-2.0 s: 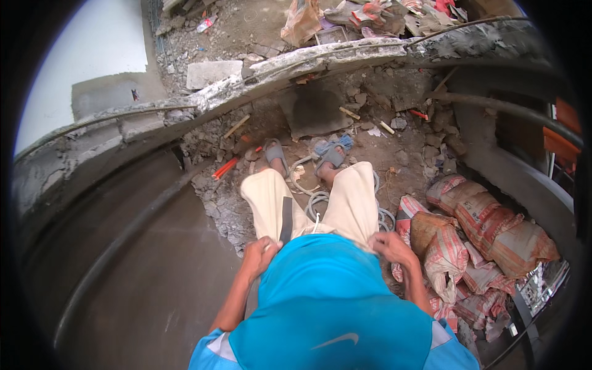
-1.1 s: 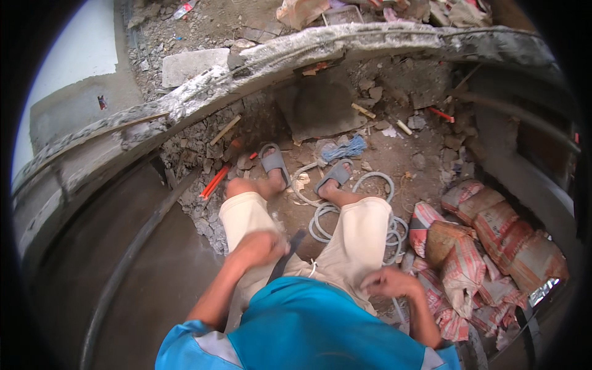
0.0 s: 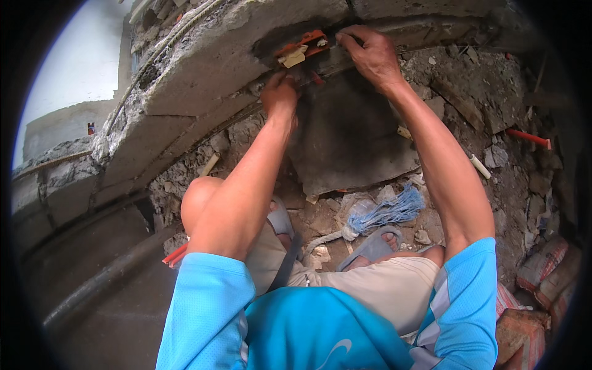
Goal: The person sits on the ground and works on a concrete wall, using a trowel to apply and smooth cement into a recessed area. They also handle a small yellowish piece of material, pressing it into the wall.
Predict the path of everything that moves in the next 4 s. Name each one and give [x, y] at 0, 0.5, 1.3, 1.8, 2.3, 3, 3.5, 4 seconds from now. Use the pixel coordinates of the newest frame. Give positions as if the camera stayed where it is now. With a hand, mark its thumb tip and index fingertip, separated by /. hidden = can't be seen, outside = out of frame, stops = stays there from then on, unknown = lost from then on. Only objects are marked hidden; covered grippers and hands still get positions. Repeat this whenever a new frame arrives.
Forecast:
left hand: [291, 76]/[289, 71] [301, 70]/[301, 64] [304, 71]/[302, 65] [306, 71]/[309, 66] [308, 66]/[308, 66] [304, 70]/[310, 70] [310, 68]/[314, 70] [306, 74]/[312, 72]
right hand: [339, 33]/[340, 29] [341, 41]/[340, 33] [330, 47]/[332, 41] [331, 45]/[333, 43] [332, 45]/[333, 43] [330, 45]/[306, 25] [311, 61]/[271, 43] [302, 70]/[279, 45]

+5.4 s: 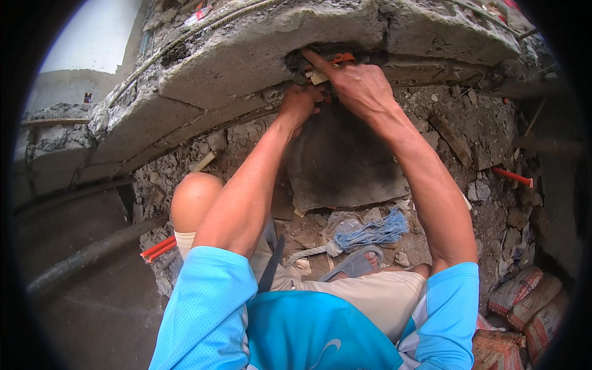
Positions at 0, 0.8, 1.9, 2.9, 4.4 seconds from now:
right hand: [333, 79]/[307, 49] [345, 87]/[326, 51] [344, 91]/[322, 55] [367, 70]/[329, 48] [336, 89]/[316, 65]

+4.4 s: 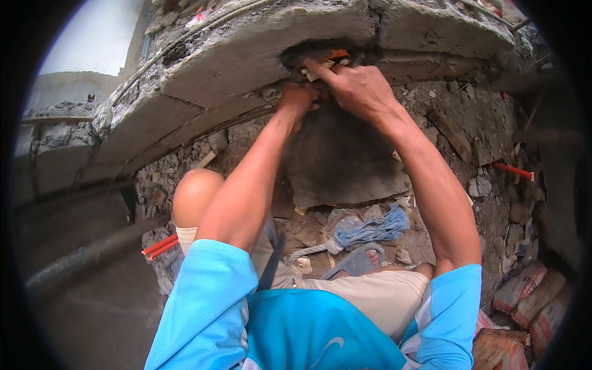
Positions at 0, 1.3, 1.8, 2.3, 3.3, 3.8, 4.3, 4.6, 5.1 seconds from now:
left hand: [318, 90]/[320, 84] [295, 82]/[300, 89] [294, 76]/[285, 95] [294, 71]/[289, 89] [293, 78]/[296, 82] [288, 85]/[290, 88] [289, 83]/[283, 85] [290, 82]/[278, 87] [288, 117]/[275, 113]
right hand: [332, 86]/[311, 63] [294, 96]/[299, 80] [306, 99]/[294, 76] [314, 79]/[293, 53] [318, 80]/[292, 54] [323, 80]/[301, 63] [352, 78]/[344, 64] [384, 89]/[382, 80] [356, 83]/[355, 60]

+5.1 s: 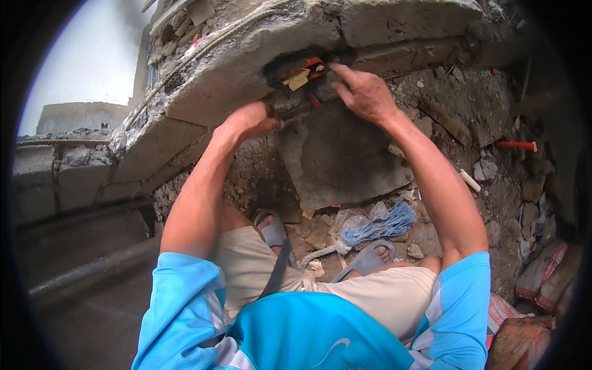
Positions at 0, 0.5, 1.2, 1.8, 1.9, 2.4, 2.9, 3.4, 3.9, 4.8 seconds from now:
left hand: [281, 125]/[271, 124] [303, 173]/[296, 164] [297, 194]/[290, 187] [276, 143]/[265, 144] [275, 129]/[262, 134] [272, 103]/[268, 100] [280, 114]/[270, 114] [287, 156]/[279, 151] [284, 128]/[284, 119] [286, 121]/[279, 117]
right hand: [335, 85]/[331, 64] [302, 92]/[309, 61] [268, 103]/[296, 68] [287, 112]/[295, 110] [304, 112]/[311, 109] [394, 100]/[391, 91] [350, 104]/[353, 104] [312, 108]/[316, 77] [300, 109]/[301, 75] [304, 114]/[291, 78]

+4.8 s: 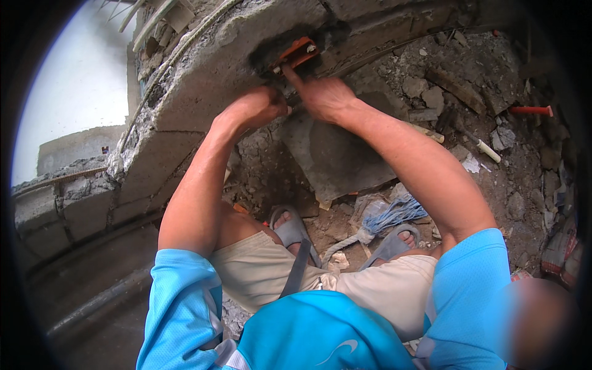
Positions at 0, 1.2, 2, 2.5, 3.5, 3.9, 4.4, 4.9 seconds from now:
left hand: [288, 110]/[280, 106] [301, 96]/[293, 78] [291, 110]/[279, 109] [280, 105]/[269, 103] [279, 127]/[279, 126] [280, 132]/[284, 127] [331, 183]/[328, 178] [332, 180]/[328, 169]
right hand: [307, 99]/[286, 64] [309, 93]/[297, 53] [293, 81]/[275, 68] [294, 89]/[278, 76] [336, 73]/[341, 69] [300, 64]/[304, 63] [296, 69]/[303, 70] [301, 65]/[303, 65]

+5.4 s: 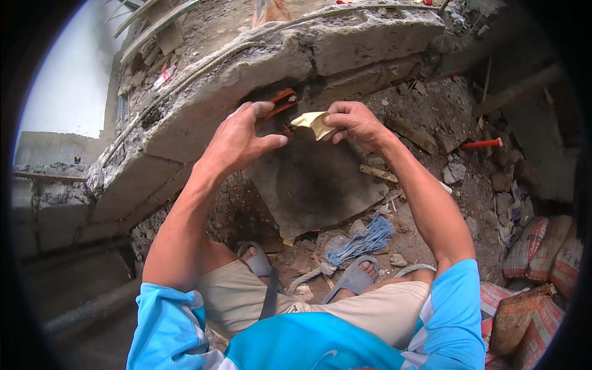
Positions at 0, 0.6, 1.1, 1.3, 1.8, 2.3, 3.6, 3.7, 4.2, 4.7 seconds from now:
small yellowish piece of tape: [313, 123] [308, 125] [310, 126] [305, 125] [299, 116] [297, 103] [283, 96] [281, 94] [283, 98] [297, 92]
left hand: [283, 142]/[275, 114] [291, 122]/[291, 117] [293, 115]/[296, 107] [286, 111]/[294, 104] [280, 112]/[292, 98] [289, 104]/[284, 91] [264, 93]/[265, 81] [262, 91]/[263, 81] [260, 94]/[268, 90] [275, 98]/[282, 89]
right hand: [322, 118]/[323, 122] [318, 123]/[318, 121] [303, 108]/[300, 109] [301, 103]/[292, 104] [299, 98]/[289, 97] [295, 90]/[293, 93] [295, 90]/[288, 84] [294, 87]/[287, 81] [291, 86]/[286, 82] [299, 77]/[293, 78]

